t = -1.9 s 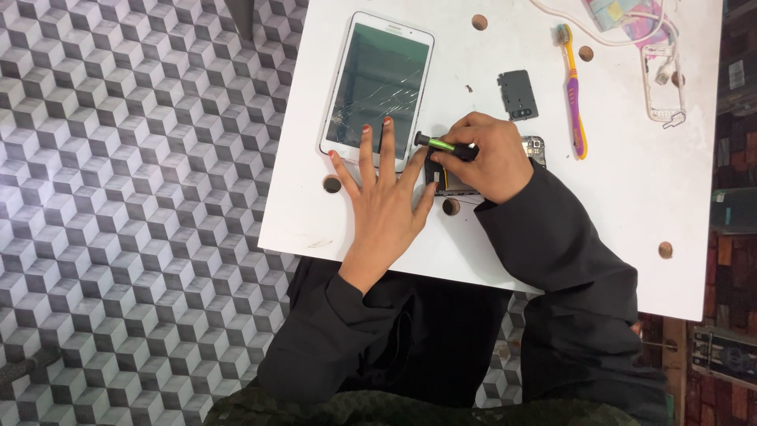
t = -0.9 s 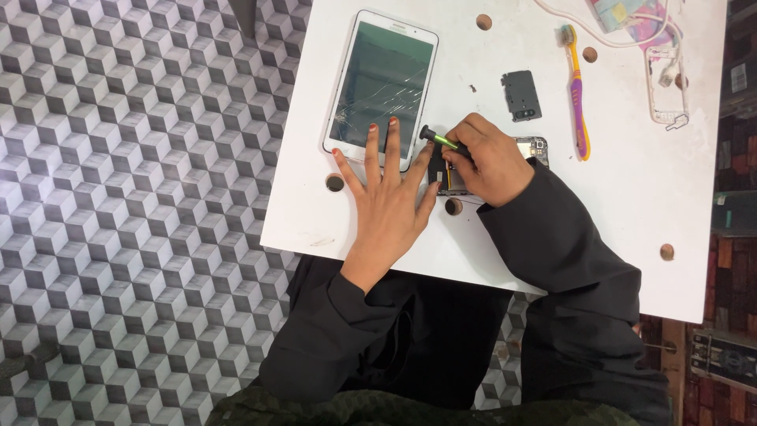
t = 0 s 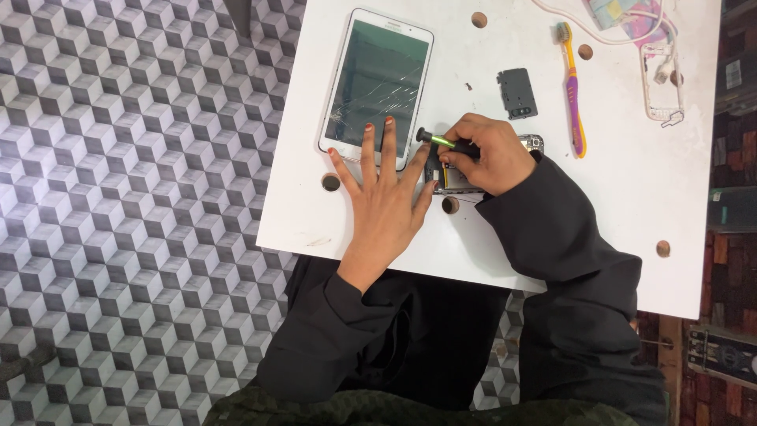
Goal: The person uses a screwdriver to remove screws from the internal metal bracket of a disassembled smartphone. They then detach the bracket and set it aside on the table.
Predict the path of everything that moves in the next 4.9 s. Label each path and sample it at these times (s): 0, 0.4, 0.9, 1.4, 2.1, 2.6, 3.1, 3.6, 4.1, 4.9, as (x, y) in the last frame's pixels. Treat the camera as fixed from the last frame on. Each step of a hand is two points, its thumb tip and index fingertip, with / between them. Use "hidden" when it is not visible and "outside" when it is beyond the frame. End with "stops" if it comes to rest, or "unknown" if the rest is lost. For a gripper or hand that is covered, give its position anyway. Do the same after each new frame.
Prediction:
green and black screwdriver: (448, 143) (444, 145) (444, 144) (491, 99) (469, 113) (470, 113) (469, 114) (467, 115) (468, 111) (478, 109)
right hand: (445, 158)/(446, 147) (446, 156)/(442, 144) (445, 155)/(444, 140) (480, 108)/(508, 62) (460, 119)/(486, 86) (460, 118)/(488, 85) (458, 119)/(487, 86) (454, 124)/(482, 89) (457, 118)/(485, 82) (468, 111)/(502, 82)

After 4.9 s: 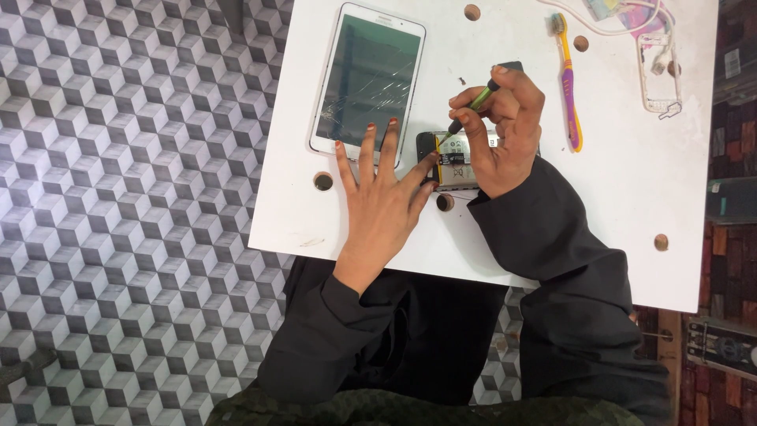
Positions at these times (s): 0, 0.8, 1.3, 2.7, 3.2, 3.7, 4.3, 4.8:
green and black screwdriver: (473, 105) (458, 108) (459, 112) (461, 109) (460, 109) (467, 109) (531, 96) (525, 94)
left hand: (433, 185)/(435, 158) (434, 185)/(426, 157) (434, 185)/(426, 155) (433, 186)/(423, 154) (397, 181)/(421, 148) (378, 178)/(407, 138) (440, 195)/(433, 160) (436, 190)/(429, 166)
right hand: (463, 107)/(497, 77) (453, 117)/(472, 74) (456, 135)/(482, 94) (451, 137)/(483, 89) (437, 126)/(484, 83) (448, 128)/(495, 90) (507, 102)/(507, 75) (499, 110)/(507, 60)

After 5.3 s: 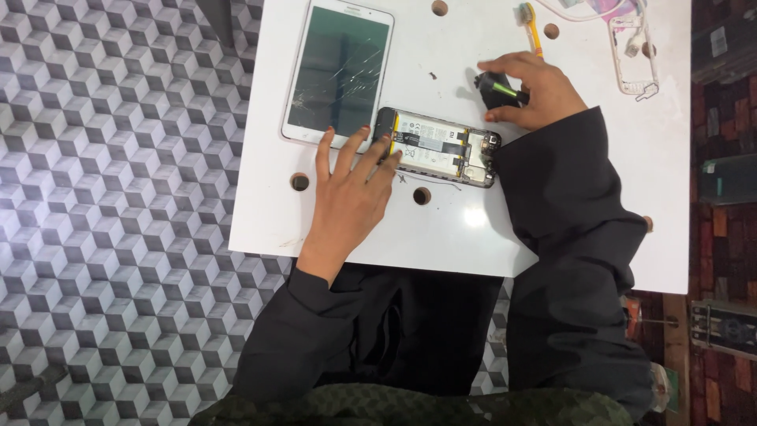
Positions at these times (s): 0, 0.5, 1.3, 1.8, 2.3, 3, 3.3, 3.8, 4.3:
green and black screwdriver: (506, 91) (510, 84) (512, 74) (512, 71) (512, 74) (504, 79) stops
left hand: (388, 175)/(395, 154) (466, 233)/(465, 199) (454, 210)/(450, 196) (456, 186)/(450, 177) (455, 176)/(449, 169) (453, 183)/(451, 171) (443, 202)/(437, 202) (449, 206)/(444, 202) (445, 197)/(443, 201)
right hand: (486, 123)/(483, 69) (486, 127)/(492, 69) (492, 87)/(501, 74) (498, 73)/(506, 73) (499, 76)/(503, 76) (493, 82)/(499, 72) stops

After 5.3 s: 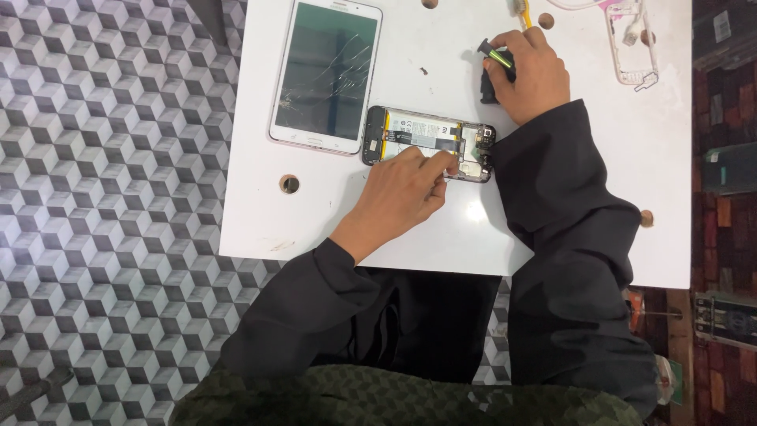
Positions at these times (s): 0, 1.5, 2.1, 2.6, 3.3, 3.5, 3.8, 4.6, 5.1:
green and black screwdriver: (502, 62) (494, 81) (488, 115) (481, 125) (481, 125) (484, 122) (511, 93) (520, 150) (510, 166)
left hand: (438, 181)/(447, 170) (441, 173)/(455, 152) (433, 178)/(448, 164) (446, 196)/(455, 184) (442, 192)/(445, 183) (437, 187)/(446, 176) (445, 185)/(449, 177) (446, 186)/(442, 184) (444, 195)/(442, 190)
right hand: (488, 63)/(496, 46) (471, 108)/(478, 88) (488, 179)/(481, 109) (476, 188)/(474, 116) (477, 187)/(468, 116) (474, 160)/(472, 118) (493, 104)/(494, 98) (520, 147)/(495, 160) (496, 165)/(485, 173)

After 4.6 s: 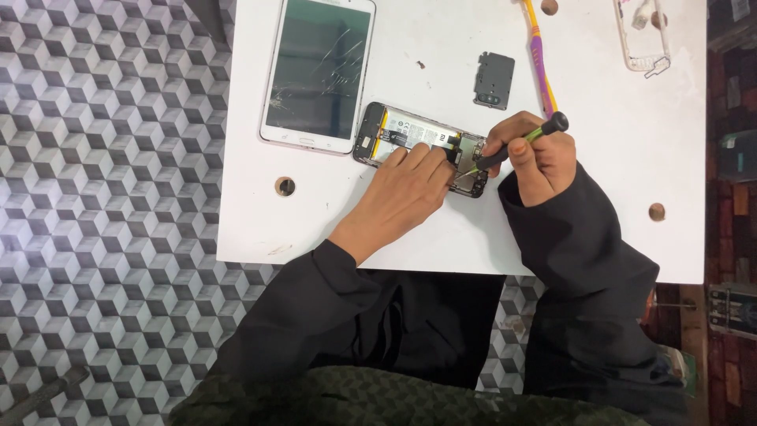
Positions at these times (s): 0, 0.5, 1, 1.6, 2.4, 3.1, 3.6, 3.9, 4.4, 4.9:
green and black screwdriver: (518, 143) (508, 160) (508, 167) (505, 169) (504, 172) (502, 174) (499, 175) (506, 177) (514, 165) (475, 172)
left hand: (443, 181)/(439, 179) (441, 190)/(439, 185) (440, 196)/(439, 181) (445, 202)/(442, 185) (442, 198)/(442, 188) (443, 198)/(442, 186) (440, 200)/(440, 187) (440, 201)/(441, 187) (441, 198)/(442, 186) (436, 189)/(444, 181)
right hand: (517, 141)/(493, 153) (492, 160)/(482, 167) (493, 170)/(484, 168) (489, 171)/(483, 171) (486, 171)/(482, 173) (481, 171)/(480, 174) (481, 174)/(479, 174) (483, 176)/(482, 175) (489, 160)/(485, 171) (463, 186)/(465, 185)

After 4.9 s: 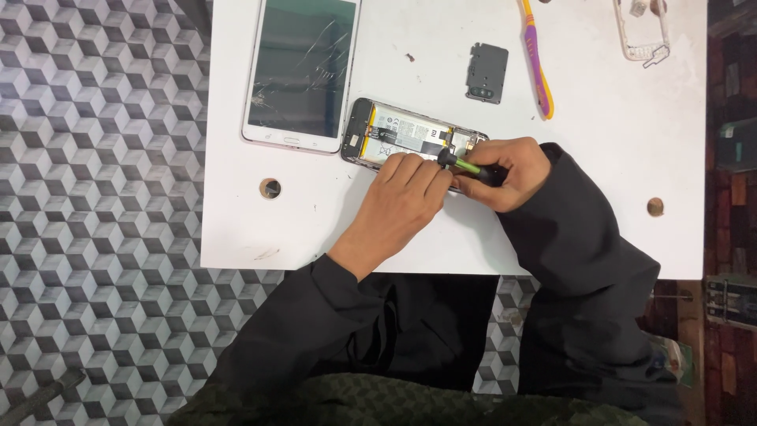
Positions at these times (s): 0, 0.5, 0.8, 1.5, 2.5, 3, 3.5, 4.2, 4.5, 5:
green and black screwdriver: (470, 168) (458, 165) (458, 164) (478, 130) (471, 133) (468, 128) (453, 139) stops
disassembled smartphone: (413, 146) (413, 146) (413, 146) (413, 146) (413, 146) (409, 147) (404, 156) stops
left hand: (429, 187)/(437, 178) (433, 185)/(437, 171) (431, 183)/(435, 173) (423, 189)/(436, 175) (432, 183)/(438, 171) (426, 184)/(436, 172) (410, 198)/(422, 191) (405, 208)/(421, 196) stops
right hand: (457, 183)/(459, 182) (454, 181)/(460, 172) (455, 180)/(452, 173) (466, 139)/(459, 135) (462, 142)/(456, 136) (461, 133)/(464, 125) (448, 140)/(441, 122) (450, 146)/(439, 124) stops

